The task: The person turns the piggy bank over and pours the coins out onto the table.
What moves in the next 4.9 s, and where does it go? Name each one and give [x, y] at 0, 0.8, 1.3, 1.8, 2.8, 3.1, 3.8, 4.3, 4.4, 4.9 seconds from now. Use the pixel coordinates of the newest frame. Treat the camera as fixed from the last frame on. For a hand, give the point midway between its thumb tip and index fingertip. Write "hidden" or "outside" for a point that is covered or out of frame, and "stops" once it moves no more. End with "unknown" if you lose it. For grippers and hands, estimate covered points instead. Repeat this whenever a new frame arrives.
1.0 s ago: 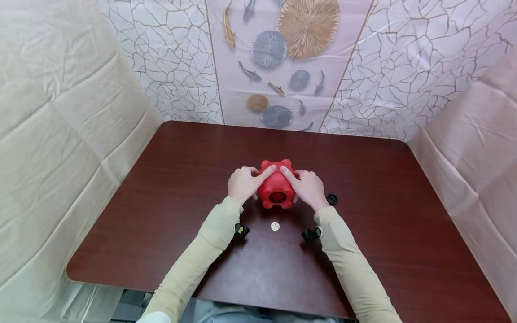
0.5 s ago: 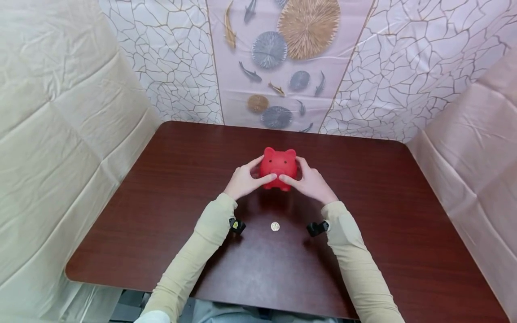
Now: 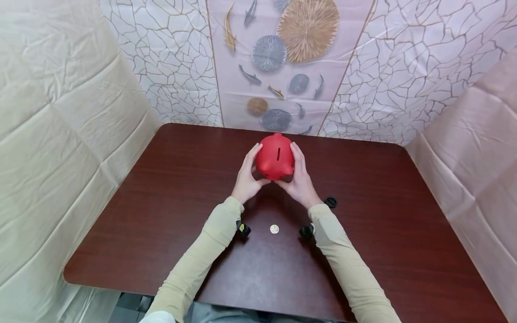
red piggy bank: [275, 157] [277, 166] [282, 161] [278, 168] [276, 168] [275, 172] [279, 164] [275, 159] stops

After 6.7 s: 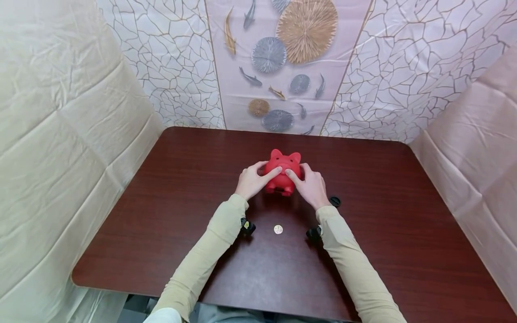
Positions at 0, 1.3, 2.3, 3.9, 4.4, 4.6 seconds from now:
right hand: [296, 168] [295, 169] [289, 174] stops

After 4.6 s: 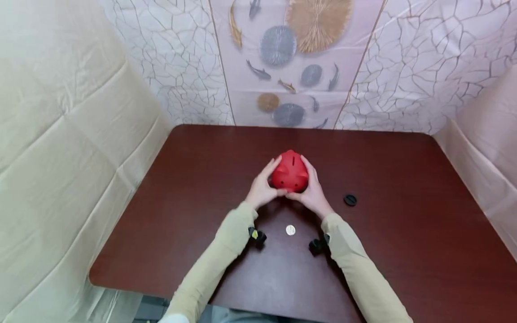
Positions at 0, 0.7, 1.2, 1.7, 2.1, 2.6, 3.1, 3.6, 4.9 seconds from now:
red piggy bank: [289, 171] [290, 165] [291, 169] [293, 173] [295, 166] [294, 174] [296, 172] [293, 167] [293, 153]
left hand: [289, 170] [287, 165] [287, 168] [289, 172] [291, 162] [292, 159] [292, 158] [290, 161] [289, 161]
right hand: [297, 171] [302, 166] [300, 168] [302, 172] [306, 162] stops

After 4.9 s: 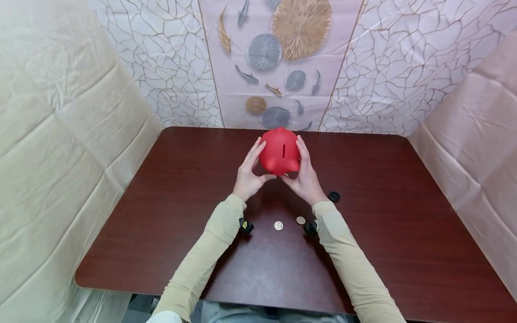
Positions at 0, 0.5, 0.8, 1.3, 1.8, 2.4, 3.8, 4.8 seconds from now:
red piggy bank: [279, 152] [277, 158] [278, 164] [281, 179] [281, 179] [276, 167] [280, 189] hidden
left hand: [276, 159] [273, 163] [273, 164] [277, 170] [278, 172] [274, 170] [276, 177] unknown
right hand: [292, 159] [290, 163] [290, 163] [294, 171] [294, 173] [288, 171] [295, 182] unknown

